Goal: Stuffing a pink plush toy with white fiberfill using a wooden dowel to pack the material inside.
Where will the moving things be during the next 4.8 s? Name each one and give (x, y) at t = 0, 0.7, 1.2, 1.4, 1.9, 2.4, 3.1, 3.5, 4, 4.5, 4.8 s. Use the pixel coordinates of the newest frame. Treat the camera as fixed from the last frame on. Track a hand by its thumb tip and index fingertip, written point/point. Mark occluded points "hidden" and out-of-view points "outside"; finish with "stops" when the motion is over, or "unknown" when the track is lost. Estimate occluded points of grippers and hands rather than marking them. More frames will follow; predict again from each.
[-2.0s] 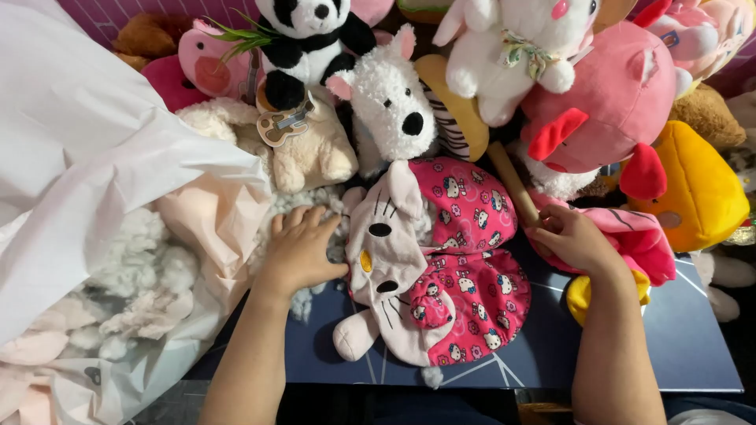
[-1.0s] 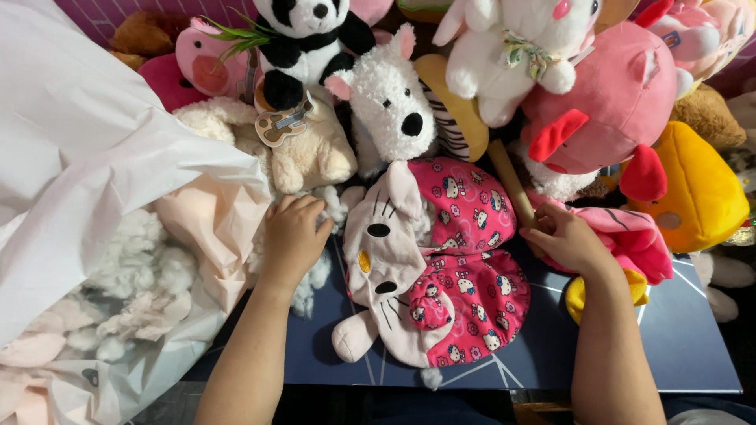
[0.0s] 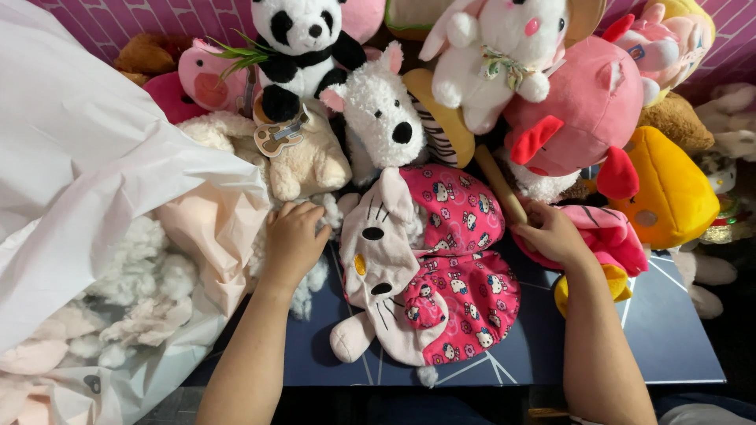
wooden dowel: (502, 189) (502, 189) (502, 189) (502, 189) (502, 189) (502, 189) (502, 189) (502, 189) (502, 189) (502, 183) (521, 183)
white fiberfill clump: hidden hidden hidden hidden hidden (328, 211) (322, 200) (334, 210) (426, 210) (417, 210) (417, 213)
left hand: (328, 225)/(324, 214) (326, 226)/(325, 214) (328, 226)/(326, 215) (328, 225)/(326, 214) (328, 226)/(326, 215) (328, 226)/(325, 215) (313, 206)/(311, 213) (334, 214)/(334, 210) (413, 222)/(422, 213) (420, 226)/(415, 227) (424, 233)/(420, 218)
right hand: (515, 230)/(520, 221) (511, 229)/(517, 220) (512, 228)/(516, 218) (512, 229)/(517, 219) (512, 225)/(517, 215) (512, 226)/(517, 213) (512, 227)/(518, 216) (509, 226)/(517, 216) (508, 226)/(516, 215) (506, 228)/(514, 213) (527, 220)/(539, 195)

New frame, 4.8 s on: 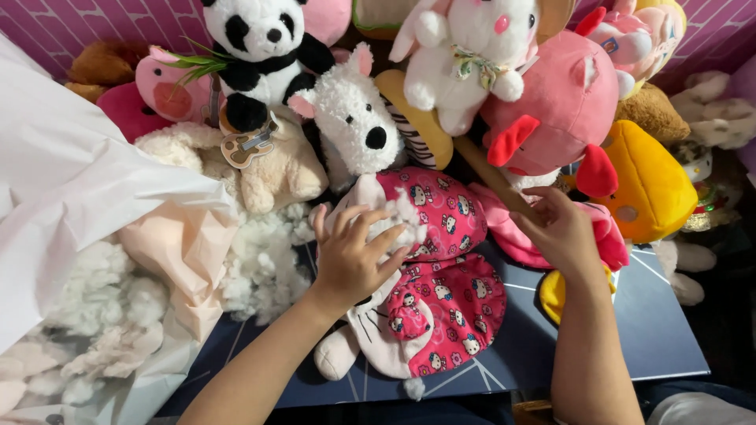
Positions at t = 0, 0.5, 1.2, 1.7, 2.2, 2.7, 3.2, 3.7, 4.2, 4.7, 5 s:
wooden dowel: (502, 189) (516, 239) (424, 257) (506, 246) (432, 263) (424, 266) (436, 252) (496, 241) (480, 237) (441, 242) (473, 239)
white fiberfill clump: (399, 221) (383, 229) (409, 213) (409, 223) (388, 233) (393, 230) (403, 226) (403, 230) (397, 233) stops
left hand: (405, 243)/(401, 227) (338, 233)/(330, 211) (344, 233)/(343, 205) (337, 220)/(341, 193) (356, 231)/(353, 195) (350, 229)/(349, 200) (360, 238)/(351, 202) stops
right hand: (512, 222)/(523, 196) (578, 240)/(586, 233) (427, 274)/(432, 267) (530, 269)/(522, 253) (422, 270)/(422, 260) (441, 287)/(435, 271) (427, 258)/(425, 246) (512, 252)/(502, 237) (499, 237)/(489, 230) (437, 251)/(435, 237) (501, 241)/(490, 232)

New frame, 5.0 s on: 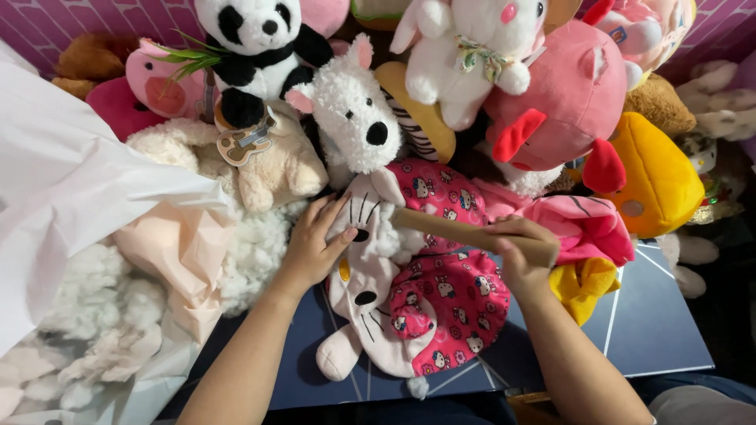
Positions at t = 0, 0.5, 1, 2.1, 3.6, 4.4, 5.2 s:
wooden dowel: (472, 236) (432, 247) (457, 246) (462, 237) (484, 270) (427, 266) (462, 259)
left hand: (352, 233)/(346, 196) (356, 238)/(349, 199) (363, 236)/(343, 244) (381, 255)/(368, 257) (367, 244)/(359, 219) (372, 243)/(377, 216) (392, 231)/(384, 224)
right hand: (501, 239)/(489, 229) (427, 254)/(424, 244) (475, 249)/(466, 238) (478, 240)/(469, 228) (498, 283)/(486, 266) (418, 278)/(415, 268) (472, 275)/(466, 260)

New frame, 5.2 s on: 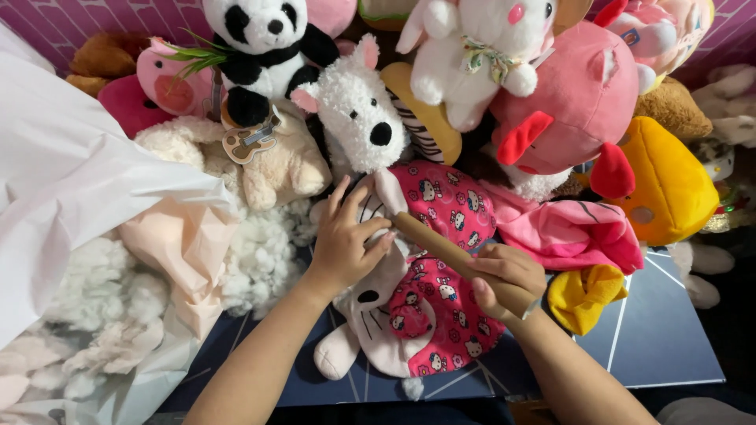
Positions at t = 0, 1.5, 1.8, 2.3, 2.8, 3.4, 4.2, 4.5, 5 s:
wooden dowel: (463, 263) (461, 230) (427, 248) (450, 231) (476, 231) (504, 232) (498, 235) (497, 236) (491, 230)
white fiberfill clump: hidden hidden hidden hidden hidden (296, 222) (296, 219) (301, 215) (319, 216)
left hand: (393, 233)/(386, 226) (360, 203)/(380, 177) (370, 212)/(390, 183) (365, 239)/(359, 199) (362, 232)/(360, 202) (291, 244)/(282, 226) (302, 229)/(296, 214) (281, 222)/(283, 214) (307, 231)/(309, 228)
right hand: (473, 280)/(467, 264) (474, 238)/(478, 213) (422, 258)/(419, 236) (453, 239)/(453, 223) (527, 219)/(516, 216) (558, 205)/(533, 219) (553, 203)/(530, 219) (548, 204)/(537, 222) (543, 204)/(531, 220)

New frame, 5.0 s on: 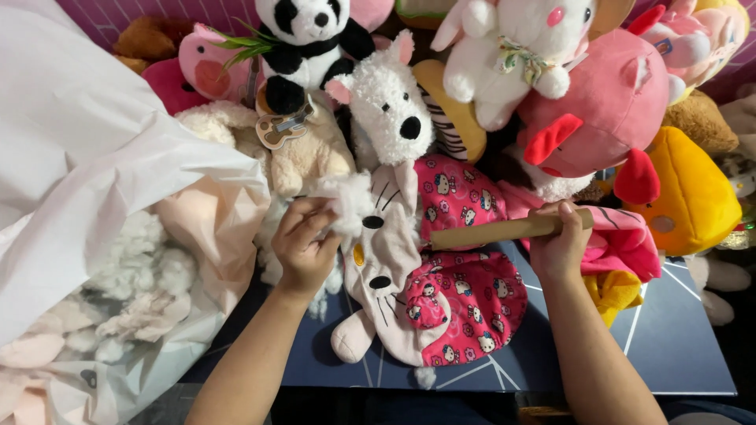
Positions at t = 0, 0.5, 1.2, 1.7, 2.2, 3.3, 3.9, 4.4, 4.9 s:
wooden dowel: (510, 229) (503, 231) (492, 236) (478, 226) (480, 224) (480, 233) (442, 259) (468, 247) (493, 238)
white fiberfill clump: (347, 202) (426, 213) (419, 216) (410, 215) (412, 220) (408, 219) (415, 215) (419, 215) (410, 218)
left hand: (336, 215)/(339, 212) (404, 231)/(423, 213) (387, 234)/(391, 217) (387, 227)/(392, 213) (333, 231)/(339, 213) (384, 237)/(375, 239) (355, 220)/(363, 213) (366, 225)/(366, 207) (367, 226)/(364, 185)
right hand: (564, 205)/(551, 220) (558, 216)/(544, 222) (512, 228)/(506, 222) (514, 221)/(507, 217) (510, 218)/(506, 213) (487, 240)/(487, 226) (462, 284)/(457, 266) (468, 256)/(468, 242) (512, 240)/(509, 228)

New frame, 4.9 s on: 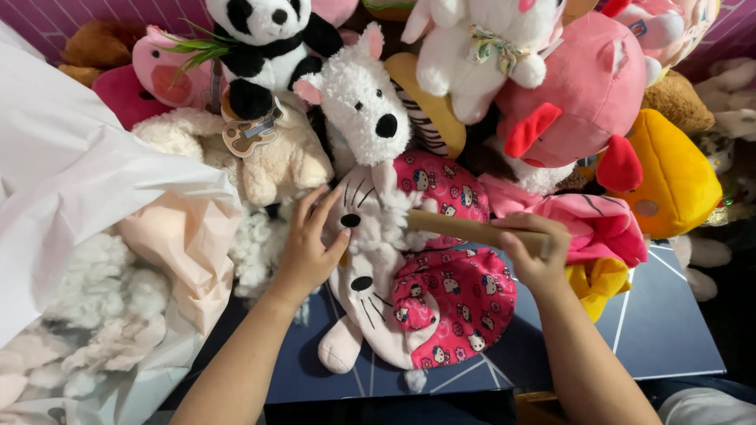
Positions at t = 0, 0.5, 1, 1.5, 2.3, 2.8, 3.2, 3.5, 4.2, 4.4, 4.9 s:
wooden dowel: (477, 233) (456, 227) (517, 213) (565, 192) (440, 244) (402, 298) (452, 270) (452, 243) (513, 235) (498, 249) (443, 250)
white fiberfill clump: (391, 218) (395, 216) (401, 219) (401, 219) (398, 226) (393, 226) (399, 218) (402, 221) (410, 239) (408, 245) (397, 240)
left hand: (348, 229)/(341, 186) (352, 239)/(352, 196) (351, 238)/(350, 195) (351, 238)/(350, 196) (352, 241)/(351, 195) (337, 226)/(351, 195) (336, 228)/(350, 195) (345, 232)/(349, 196) (353, 235)/(331, 203) (357, 244)/(350, 196) (368, 258)/(355, 194)
right hand: (497, 234)/(493, 221) (456, 237)/(464, 209) (540, 216)/(552, 198) (617, 194)/(590, 176) (428, 249)/(425, 246) (404, 313)/(397, 304) (449, 273)/(441, 270) (444, 246)/(439, 234) (548, 241)/(558, 235) (529, 260)/(523, 243) (450, 259)/(447, 240)

